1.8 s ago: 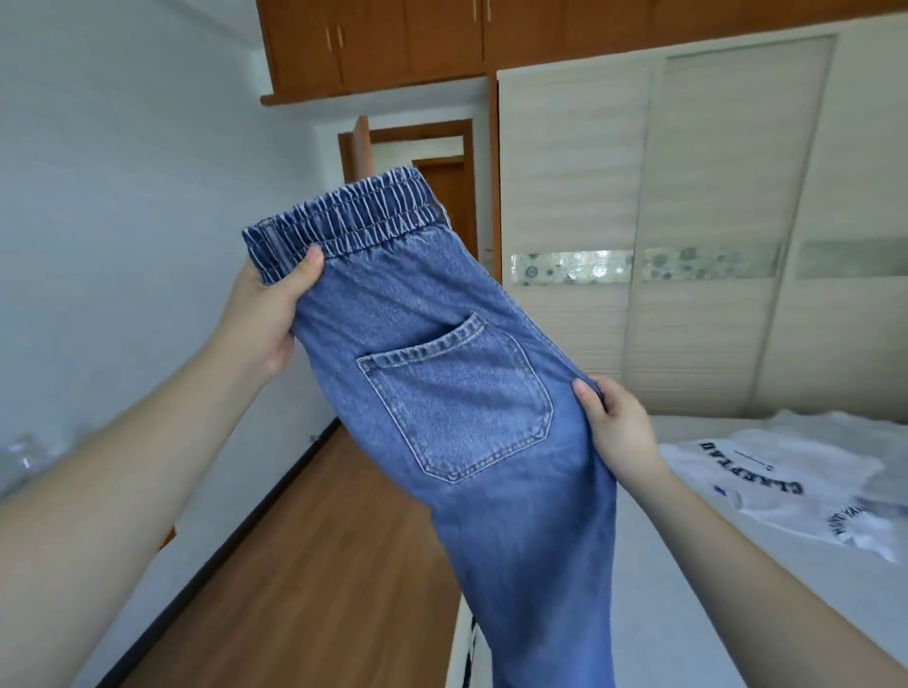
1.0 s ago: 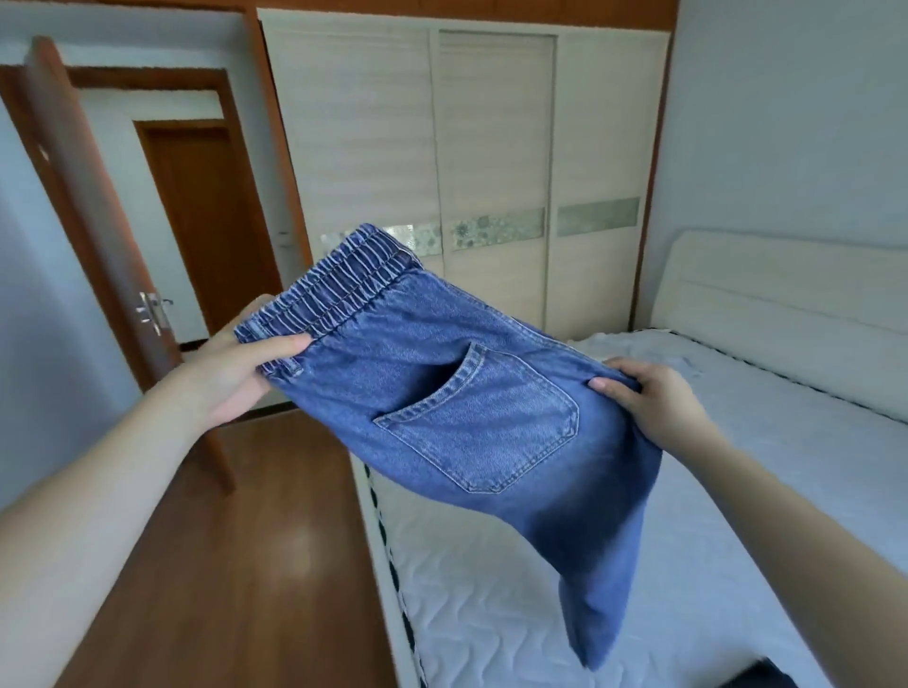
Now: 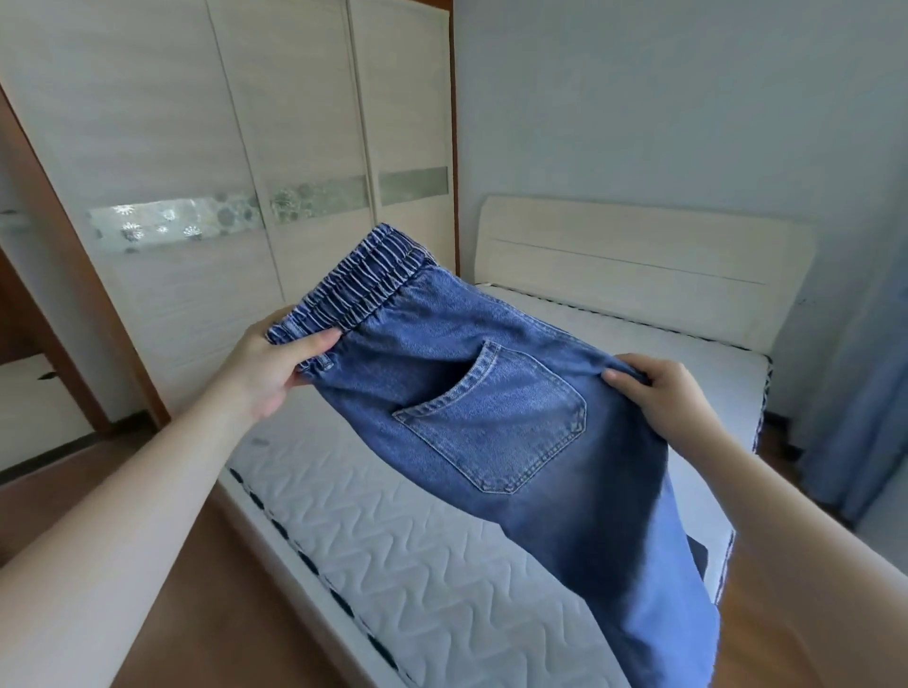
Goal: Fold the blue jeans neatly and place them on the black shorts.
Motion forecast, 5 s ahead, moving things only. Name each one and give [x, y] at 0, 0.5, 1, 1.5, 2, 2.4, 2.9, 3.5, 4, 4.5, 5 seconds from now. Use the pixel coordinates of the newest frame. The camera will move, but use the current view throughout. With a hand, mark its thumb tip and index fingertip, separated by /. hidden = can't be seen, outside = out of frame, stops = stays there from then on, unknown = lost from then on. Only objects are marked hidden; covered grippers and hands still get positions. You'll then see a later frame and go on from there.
blue jeans: [553, 475] [385, 498] [383, 482] [375, 469] [360, 459] [369, 475] [362, 477] [368, 480] [376, 494] [383, 497] [392, 512]
left hand: [337, 336]/[339, 308] [238, 393]/[249, 373] [264, 398]/[267, 387] [286, 407]/[285, 400] [293, 417]/[297, 415] [304, 435]/[306, 434] [299, 422]/[299, 424] [336, 455]/[346, 441] [341, 460]/[351, 448] [380, 520]/[407, 502] [415, 578]/[451, 557]
right hand: [606, 374]/[597, 370] [471, 438]/[463, 433] [428, 429]/[426, 430] [404, 431]/[404, 434] [385, 432]/[386, 433] [390, 447]/[390, 448] [386, 437]/[387, 440] [358, 461]/[374, 454] [372, 457]/[380, 451] [433, 549]/[449, 543] [480, 651]/[492, 627]

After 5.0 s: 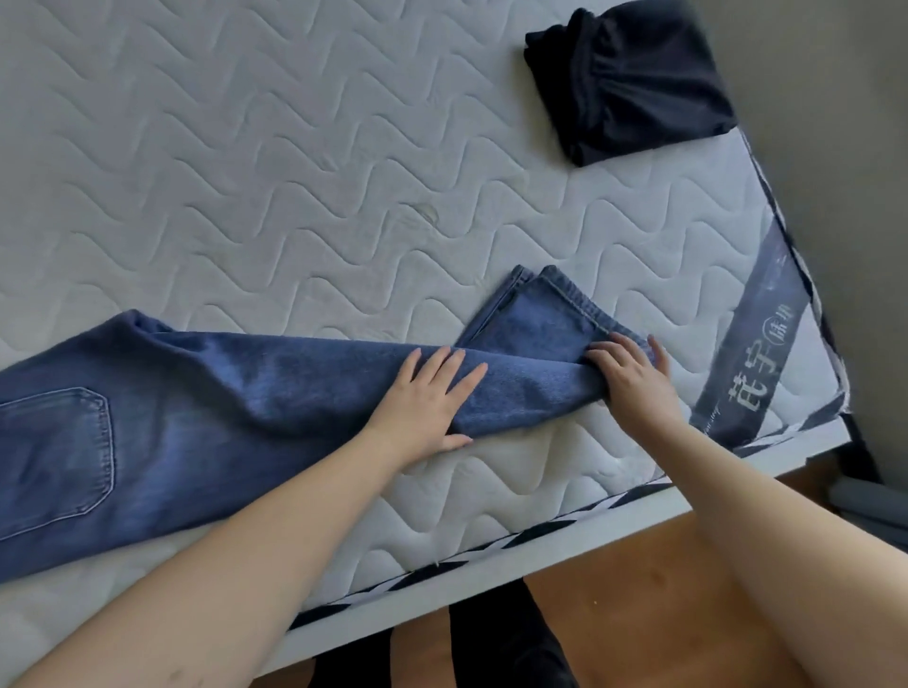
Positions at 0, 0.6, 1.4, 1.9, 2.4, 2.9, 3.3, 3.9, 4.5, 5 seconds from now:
blue jeans: [298, 411] [289, 376] [270, 395] [290, 407] [301, 424] [213, 423] [233, 420] [227, 410] [404, 392] [432, 391]
left hand: [468, 437]/[478, 360] [496, 357]/[488, 356] [449, 339]/[449, 329] [468, 409]/[485, 388] [299, 260]/[383, 308] outside outside [370, 359]/[382, 331] [509, 282]/[506, 282] [577, 255]/[560, 244]
right hand: [610, 393]/[593, 359] [623, 336]/[618, 316] [630, 226]/[622, 233] [630, 380]/[621, 370] [416, 361]/[379, 357] [256, 430]/[222, 418] [319, 397]/[314, 362] [517, 323]/[516, 294] [622, 327]/[640, 338] [623, 349]/[640, 352]

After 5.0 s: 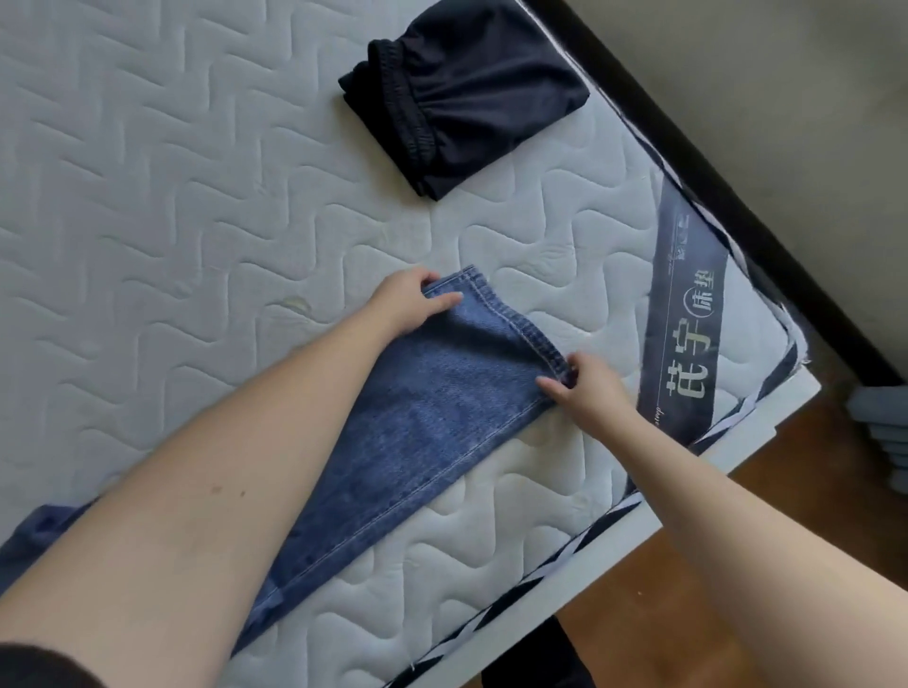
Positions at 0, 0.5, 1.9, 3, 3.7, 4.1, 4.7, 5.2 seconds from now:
blue jeans: [348, 496] [357, 484] [218, 530] [98, 638] [137, 612] [217, 566] [346, 480] [369, 478]
left hand: [458, 298]/[442, 288] [456, 293]/[450, 250] [75, 616]/[77, 600] [41, 611]/[76, 509] [178, 491]/[207, 466] [338, 406]/[324, 407] [429, 302]/[424, 295] [473, 283]/[448, 258]
right hand: [538, 378]/[557, 376] [556, 378]/[569, 372] [159, 641]/[161, 573] [131, 651]/[149, 584] [283, 568]/[255, 578] [450, 428]/[468, 414] [519, 329]/[532, 326] [556, 355]/[569, 360]

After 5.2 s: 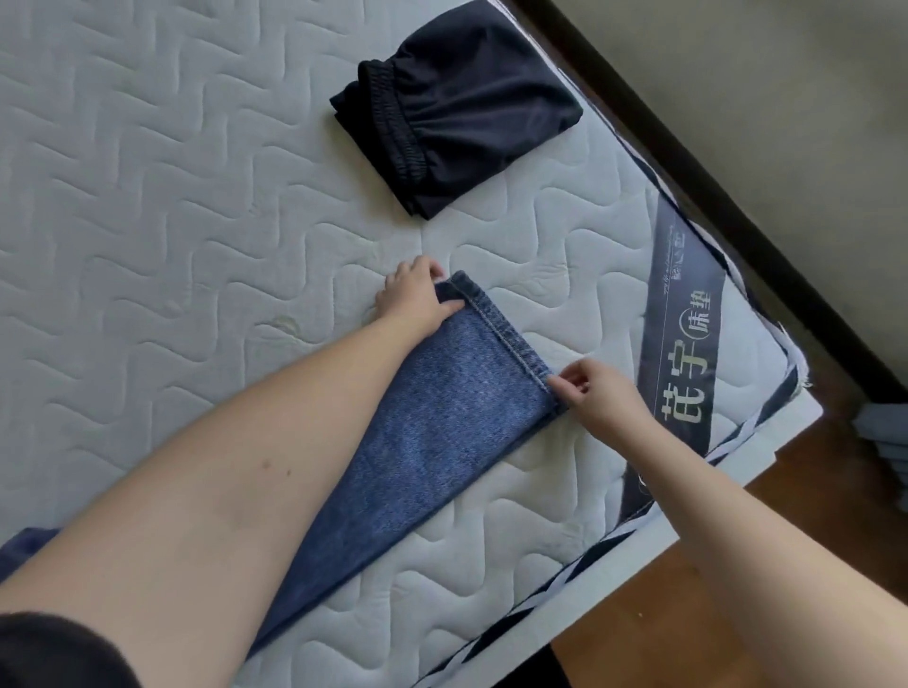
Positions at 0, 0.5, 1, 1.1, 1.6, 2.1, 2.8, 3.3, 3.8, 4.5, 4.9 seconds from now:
blue jeans: [355, 504] [350, 515] [359, 515] [357, 518] [239, 557] [196, 572] [162, 605] [156, 613] [171, 601] [178, 591] [179, 592]
left hand: [464, 303]/[439, 277] [495, 299]/[470, 283] [489, 303]/[465, 285] [474, 299]/[458, 271] [246, 420]/[235, 384] [38, 575]/[32, 552] [48, 563]/[42, 531] [36, 596]/[21, 573] [45, 547]/[48, 543] [27, 514]/[33, 524] [75, 543]/[74, 528]
right hand: [547, 378]/[561, 382] [558, 422]/[548, 403] [561, 416]/[558, 406] [565, 417]/[569, 394] [375, 446]/[376, 401] [152, 540]/[144, 497] [108, 534]/[118, 500] [108, 534]/[105, 523] [161, 505]/[168, 485] [182, 514]/[165, 521] [154, 520]/[156, 508]

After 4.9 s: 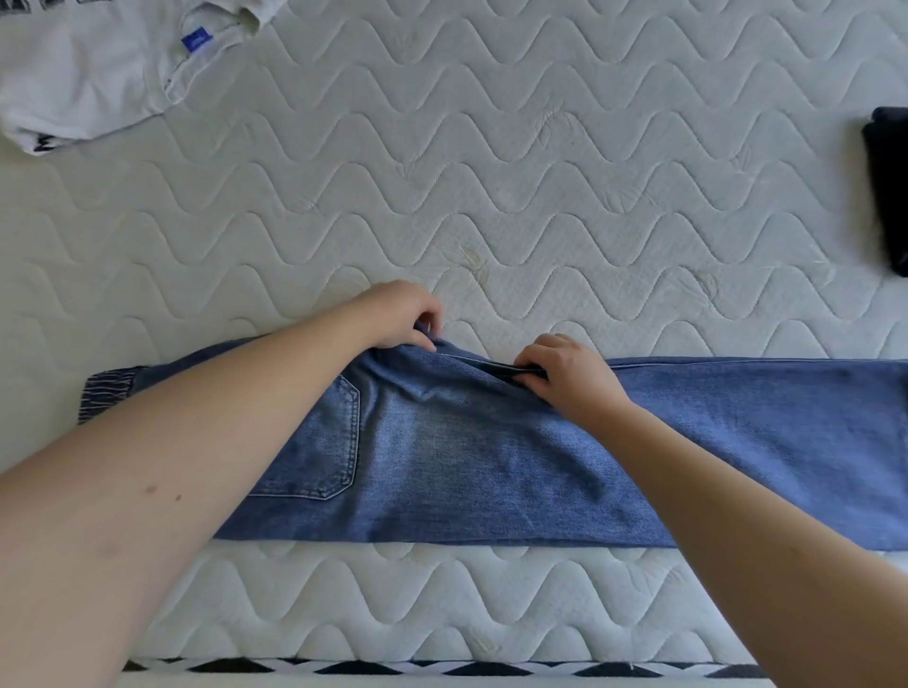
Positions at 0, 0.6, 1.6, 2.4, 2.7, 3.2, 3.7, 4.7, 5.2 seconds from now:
blue jeans: [490, 447] [496, 440] [483, 441] [482, 450] [481, 458] [478, 458] [480, 450] [475, 450] [468, 452]
left hand: [433, 348]/[433, 334] [415, 342]/[412, 321] [397, 286]/[380, 310] [360, 369]/[381, 353] [360, 417]/[381, 394] [353, 405]/[376, 386] [365, 398]/[386, 378] [273, 353]/[285, 339] [380, 370]/[389, 335]
right hand: [518, 376]/[519, 367] [522, 337]/[523, 339] [438, 318]/[443, 326] [468, 367]/[451, 357] [484, 401]/[453, 382] [497, 431]/[463, 390] [546, 358]/[551, 343] [376, 429]/[377, 376] [407, 434]/[405, 384]

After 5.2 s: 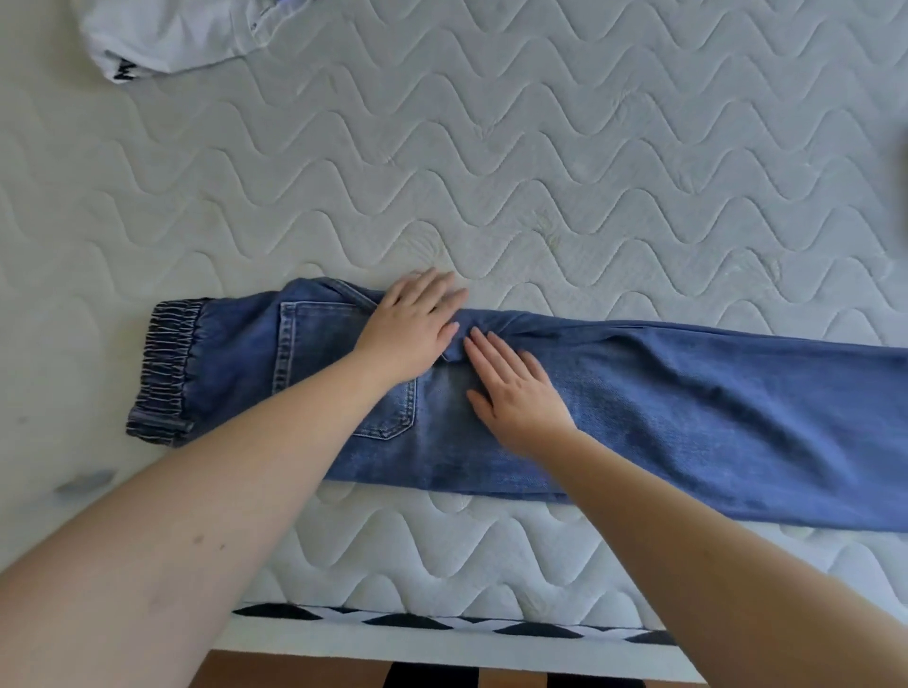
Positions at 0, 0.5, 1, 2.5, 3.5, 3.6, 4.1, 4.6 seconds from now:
blue jeans: [532, 411] [545, 412] [576, 411] [791, 448] [481, 394] stops
left hand: [453, 321]/[457, 291] [415, 368]/[468, 336] [521, 365]/[506, 359] [827, 322]/[851, 330] [500, 364]/[511, 322] [490, 368]/[496, 327] [519, 345]/[502, 331] [542, 327]/[523, 331]
right hand: [472, 389]/[471, 340] [629, 391]/[649, 349] [684, 400]/[700, 359] outside [565, 409]/[572, 342] [548, 415]/[558, 347] [512, 433]/[537, 374] [537, 463]/[538, 432]

